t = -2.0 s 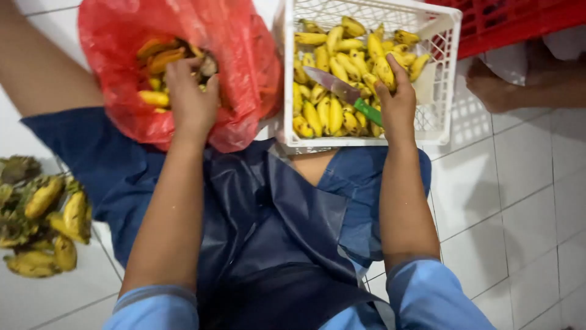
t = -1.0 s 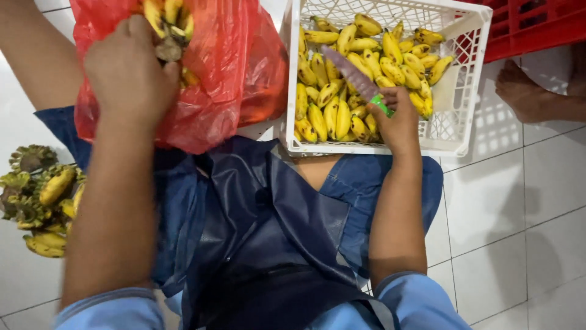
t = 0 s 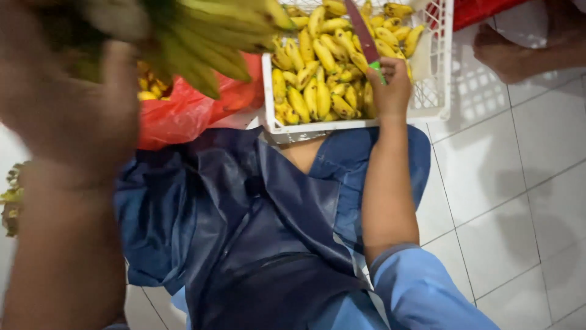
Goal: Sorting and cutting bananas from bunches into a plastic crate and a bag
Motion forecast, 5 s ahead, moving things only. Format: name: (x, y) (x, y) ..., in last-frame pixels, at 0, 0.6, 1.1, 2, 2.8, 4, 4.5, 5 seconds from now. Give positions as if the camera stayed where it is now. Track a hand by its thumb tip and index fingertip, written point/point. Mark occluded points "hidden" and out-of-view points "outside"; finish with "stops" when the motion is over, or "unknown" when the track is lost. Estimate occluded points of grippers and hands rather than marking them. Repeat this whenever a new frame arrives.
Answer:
knife with green handle: (364, 39) (368, 64) (368, 64) (368, 64) (368, 64) (368, 64) (368, 64) (361, 52)
bunch of small yellow-green bananas: (174, 37) (320, 97) (325, 98) (350, 83) (331, 73) (217, 117) (226, 112) (323, 71)
small spotted banana: hidden (362, 74) (332, 77) hidden hidden hidden hidden hidden
small spotted banana: hidden (358, 100) (366, 95) (465, 38) hidden hidden hidden hidden
left hand: (113, 42)/outside (301, 108)/(310, 87) (305, 114)/(314, 95) (330, 92)/(333, 73) (317, 75)/(310, 56) (209, 149)/(188, 127) (219, 150)/(203, 123) (307, 101)/(301, 68)
right hand: (369, 74)/(382, 62) (360, 47)/(328, 46) (342, 81)/(333, 70) (472, 53)/(507, 38) (335, 139)/(337, 134) (284, 129)/(287, 119) (350, 108)/(365, 87) (374, 95)/(388, 74)

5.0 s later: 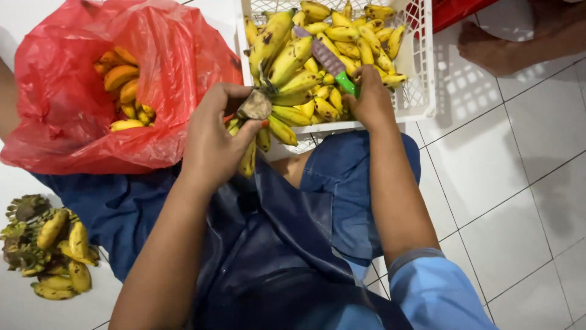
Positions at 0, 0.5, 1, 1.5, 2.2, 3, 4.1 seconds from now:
knife with green handle: (328, 60) (354, 36) (291, 74) (319, 48) (336, 66) (347, 112) (296, 83)
bunch of small yellow-green bananas: (273, 93) (277, 76) (280, 85) (275, 99) (289, 109) (286, 109) (294, 95)
left hand: (263, 124)/(250, 94) (266, 119)/(256, 85) (264, 125)/(257, 105) (261, 129)/(260, 123) (270, 142)/(265, 120) (272, 138)/(268, 125) (272, 129)/(270, 115)
right hand: (346, 101)/(356, 78) (340, 79)/(341, 70) (309, 123)/(314, 110) (311, 108)/(325, 91) (321, 123)/(333, 107) (324, 152)/(335, 129) (313, 132)/(317, 126)

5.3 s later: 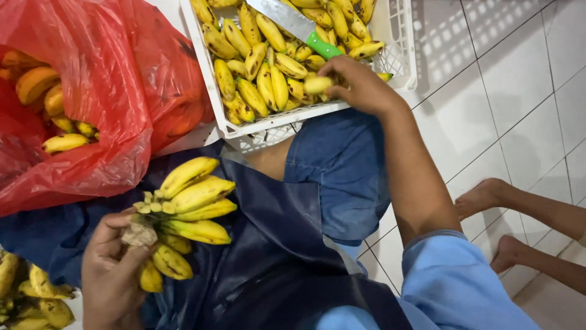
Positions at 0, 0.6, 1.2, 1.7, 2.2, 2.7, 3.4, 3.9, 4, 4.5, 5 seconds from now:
knife with green handle: (295, 25) (295, 25) (358, 33) (281, 50) (277, 44) (298, 41) (300, 8) (286, 40) (264, 56) (214, 72) (226, 55)
bunch of small yellow-green bananas: (179, 220) (120, 242) (268, 61) (263, 65) (258, 71) (258, 73) (241, 24) (226, 45) (231, 59) (230, 74) (218, 75)
small yellow banana: (318, 85) (282, 10) hidden hidden hidden hidden hidden hidden hidden hidden hidden
left hand: (148, 247)/(136, 224) (93, 269)/(79, 224) (247, 80)/(233, 56) (241, 85)/(231, 68) (242, 90)/(233, 73) (238, 83)/(229, 70) (234, 54)/(200, 25) (220, 83)/(198, 56) (226, 96)/(205, 67) (228, 104)/(203, 83) (227, 104)/(199, 83)
right hand: (331, 93)/(323, 76) (338, 53)/(337, 28) (362, 93)/(359, 83) (307, 113)/(306, 100) (298, 112)/(300, 103) (312, 101)/(300, 98) (282, 49)/(286, 17) (283, 94)/(292, 87) (276, 116)/(284, 102) (244, 120)/(253, 99) (248, 117)/(259, 99)

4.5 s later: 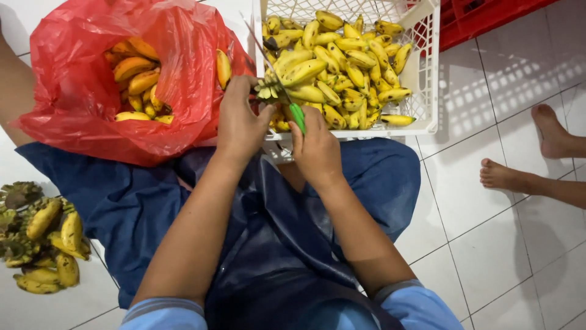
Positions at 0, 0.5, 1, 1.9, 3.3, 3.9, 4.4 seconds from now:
knife with green handle: (275, 75) (287, 64) (300, 64) (273, 72) (282, 84) (277, 91) (263, 77)
bunch of small yellow-green bananas: (284, 81) (272, 79) (271, 81) (262, 80) (252, 83) (229, 83) outside
left hand: (275, 105)/(260, 83) (274, 105)/(256, 83) (272, 102)/(256, 82) (264, 100)/(251, 78) (261, 102)/(243, 82) (242, 100)/(221, 82) outside
right hand: (290, 120)/(300, 104) (293, 118)/(303, 106) (303, 112)/(305, 102) (291, 124)/(298, 107) (298, 134)/(298, 98) (295, 138)/(295, 103) (269, 121)/(275, 106)

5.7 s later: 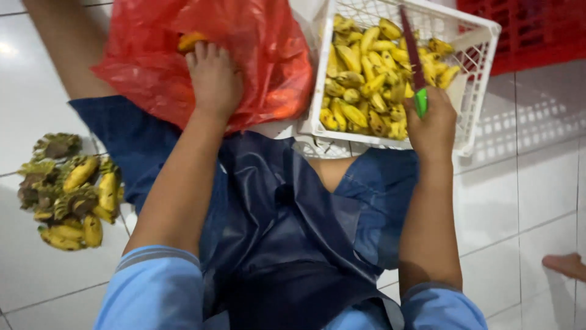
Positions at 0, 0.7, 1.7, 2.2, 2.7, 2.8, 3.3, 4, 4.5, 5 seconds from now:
knife with green handle: (415, 62) (401, 83) (380, 112) (380, 114) (380, 114) (380, 114) (378, 109) (439, 89) (428, 83) (428, 88)
small yellow banana: hidden hidden hidden (234, 5) (47, 201) (27, 222) hidden hidden hidden hidden
small split banana: hidden hidden (389, 131) (389, 131) (389, 131) (389, 131) (389, 131) (388, 134) (388, 113) (225, 184)
left hand: (233, 67)/(224, 56) (314, 93)/(314, 82) (357, 30)/(361, 23) (259, 20)/outside unknown
right hand: (407, 104)/(417, 99) (405, 115)/(415, 113) (406, 136)/(409, 121) (425, 117)/(422, 112) (402, 97)/(414, 90) (409, 97)/(419, 89) (407, 133)/(413, 118) (445, 112)/(458, 106) (448, 110)/(455, 100) (389, 124)/(396, 100)

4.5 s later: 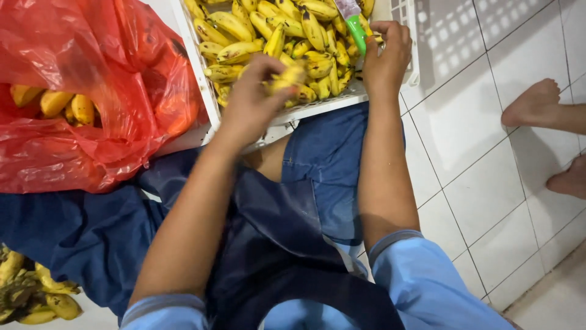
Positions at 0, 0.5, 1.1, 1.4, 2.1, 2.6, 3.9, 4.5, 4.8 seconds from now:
bunch of small yellow bananas: hidden hidden hidden hidden hidden hidden (74, 57) (58, 72) (106, 69)
red plastic bag: (92, 96) (92, 96) (92, 96) (92, 96) (92, 96) (92, 96) (104, 102) (54, 120) (56, 128)
small split banana: (287, 79) (153, 218) outside stops
right hand: (372, 42)/(372, 27) (311, 84)/(305, 54) (330, 8)/outside (237, 74)/(224, 35) (270, 18)/outside (226, 45)/(209, 30) (113, 63)/(73, 35) (108, 85)/(82, 64) (142, 49)/(132, 1)

